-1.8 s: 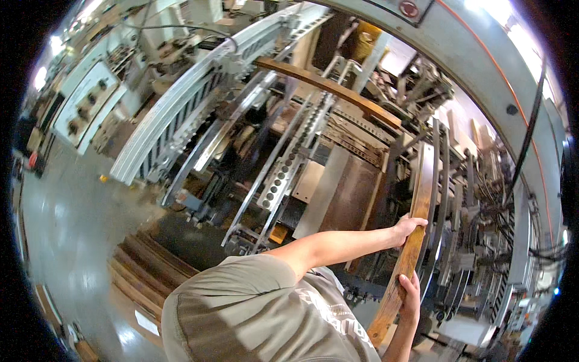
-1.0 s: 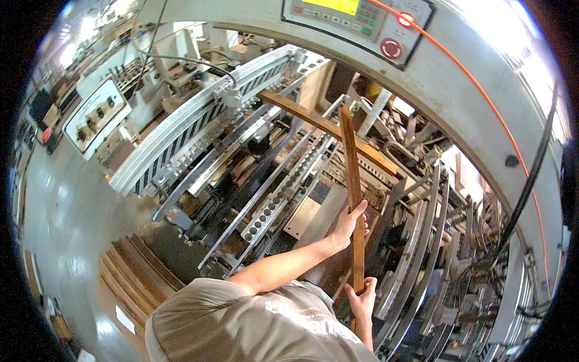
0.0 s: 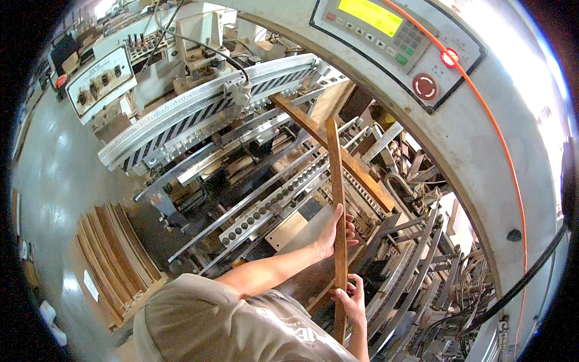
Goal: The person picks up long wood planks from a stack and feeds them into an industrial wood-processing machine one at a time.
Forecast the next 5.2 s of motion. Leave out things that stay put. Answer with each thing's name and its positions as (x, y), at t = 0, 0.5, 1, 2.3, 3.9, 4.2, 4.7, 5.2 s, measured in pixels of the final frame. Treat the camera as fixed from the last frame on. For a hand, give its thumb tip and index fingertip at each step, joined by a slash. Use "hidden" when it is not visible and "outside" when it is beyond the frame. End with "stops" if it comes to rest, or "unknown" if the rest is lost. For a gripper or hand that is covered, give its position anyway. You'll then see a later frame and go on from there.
long brown wood plank: (339, 222) (367, 180) (356, 140) (334, 147) stops
long brown wood plank: (342, 154) (342, 154) (333, 169) (223, 227) (267, 203) (271, 206) (265, 206) (265, 207)
left hand: (336, 205)/(350, 219) (341, 138)/(337, 147) (313, 147)/(311, 150) (212, 227)/(223, 215) (234, 146)/(229, 153) (236, 152)/(232, 163) (238, 156)/(231, 163) (236, 152)/(235, 160)
right hand: (336, 290)/(347, 277) (373, 243)/(383, 235) (382, 186)/(388, 176) (332, 183)/(337, 171) (342, 272)/(361, 273) (344, 275)/(361, 275) (340, 272)/(346, 269) (321, 281)/(335, 268)

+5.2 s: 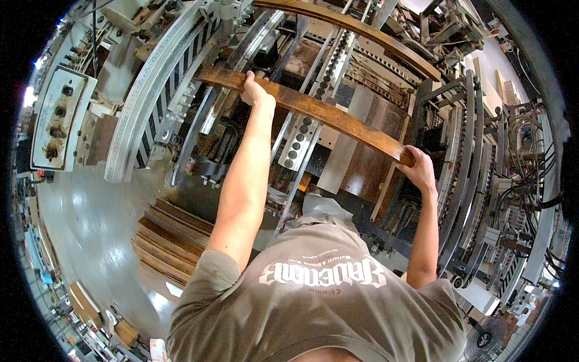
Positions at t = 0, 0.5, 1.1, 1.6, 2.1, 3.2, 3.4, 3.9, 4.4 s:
long brown wood plank: (356, 26) (356, 26) (356, 26) (356, 26) (356, 26) (356, 26) (356, 26) (341, 15) (347, 19)
right hand: (399, 165)/(407, 147) (421, 149)/(413, 156) (415, 152)/(427, 148) (416, 156)/(426, 151) (405, 166)/(421, 145) (411, 180)/(421, 153) (418, 144)/(424, 123) (376, 46)/(382, 36) (372, 39)/(372, 30)

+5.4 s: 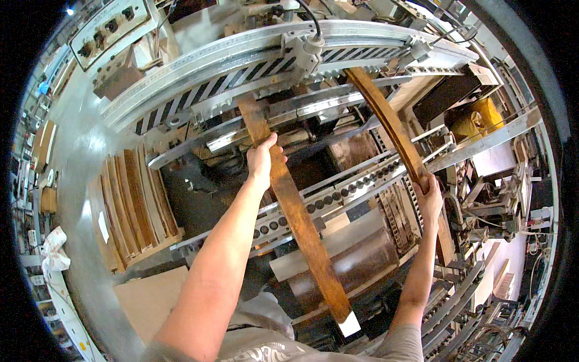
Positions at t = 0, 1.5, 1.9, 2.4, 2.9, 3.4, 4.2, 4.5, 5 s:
long brown wood plank: (292, 206) (289, 207) (289, 205) (293, 206) (300, 211) (301, 232) (322, 213) (322, 211) (310, 210)
left hand: (274, 136)/(274, 143) (274, 137)/(274, 144) (274, 135)/(274, 143) (277, 137)/(277, 143) (278, 132)/(280, 140) (270, 145)/(258, 158) (289, 131)/(289, 141) (293, 132)/(286, 143) (288, 132)/(285, 139)
right hand: (415, 187)/(424, 179) (414, 183)/(422, 173) (413, 175)/(421, 165) (414, 176)/(423, 165) (333, 327)/(349, 320) (345, 329)/(354, 327) (370, 316)/(365, 316) (368, 318)/(384, 316) (361, 319)/(382, 314)

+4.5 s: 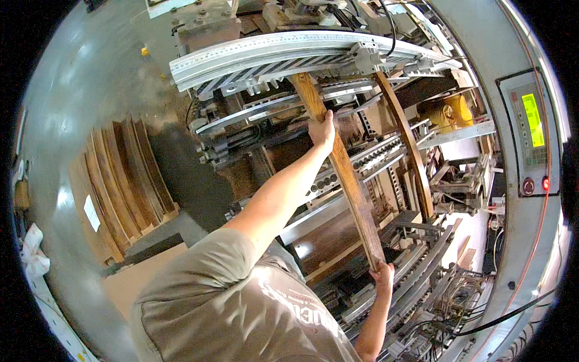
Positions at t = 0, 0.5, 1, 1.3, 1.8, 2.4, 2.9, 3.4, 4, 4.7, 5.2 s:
long brown wood plank: (346, 176) (338, 175) (340, 175) (334, 173) (336, 175) (351, 177) (353, 167) (352, 171) (352, 171) (347, 169) (341, 172)
right hand: (379, 262)/(388, 261) (375, 262)/(387, 259) (364, 265)/(382, 254) (362, 267)/(376, 259) (362, 269)/(377, 261) (375, 264)/(385, 261) (378, 257)/(388, 253) (379, 266)/(388, 260) (378, 267)/(388, 261) (374, 266)/(386, 260) (369, 265)/(381, 259)

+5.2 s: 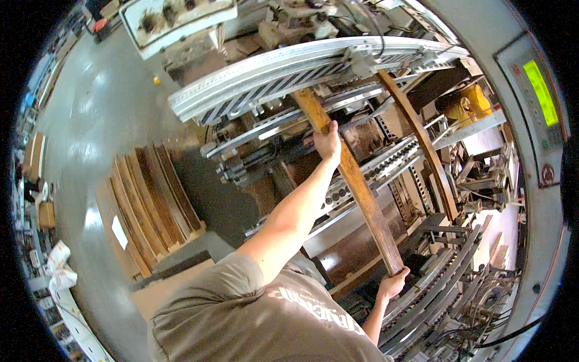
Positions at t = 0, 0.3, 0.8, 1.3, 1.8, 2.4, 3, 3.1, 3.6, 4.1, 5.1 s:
long brown wood plank: (356, 181) (362, 189) (355, 189) (357, 209) (361, 226) (466, 214) (333, 193) (337, 187) (358, 187) stops
left hand: (331, 120)/(324, 124) (330, 117)/(324, 122) (367, 227)/(387, 195) (370, 242)/(385, 246) (375, 255)/(391, 257) (488, 272)/(534, 222) (325, 137)/(323, 142) (326, 133)/(322, 137) (329, 122)/(323, 124) (333, 121)/(324, 128) (334, 119)/(329, 124)
right hand: (392, 274)/(403, 267) (389, 271)/(401, 265) (388, 271)/(398, 264) (383, 300)/(392, 294) (391, 312)/(409, 321) (387, 297)/(413, 265) (351, 266)/(364, 257) (358, 257)/(370, 250) (404, 271)/(407, 272) (404, 269)/(409, 267) (392, 278)/(401, 267)

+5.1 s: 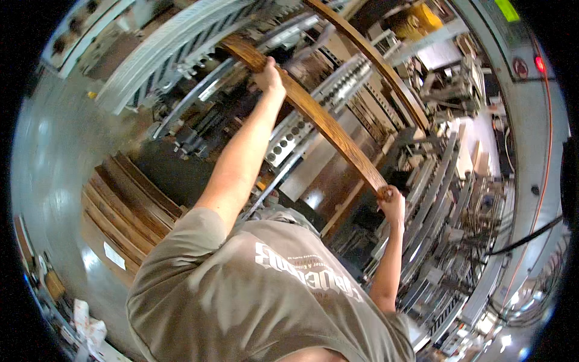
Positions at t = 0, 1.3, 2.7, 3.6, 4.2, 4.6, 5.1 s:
long brown wood plank: (317, 116) (312, 114) (315, 132) (320, 132) (313, 126) (316, 125) (318, 127)
left hand: (271, 57)/(269, 63) (274, 64)/(271, 68) (256, 57)/(256, 65) (268, 57)/(268, 63) (239, 41)/(236, 44) (249, 41)/(246, 44) (252, 45)/(251, 49)
right hand: (381, 199)/(387, 186) (386, 208)/(389, 196) (381, 223)/(386, 203) (377, 206)/(384, 193) (370, 180)/(371, 182) (371, 180)/(370, 183) (376, 183)/(375, 186)

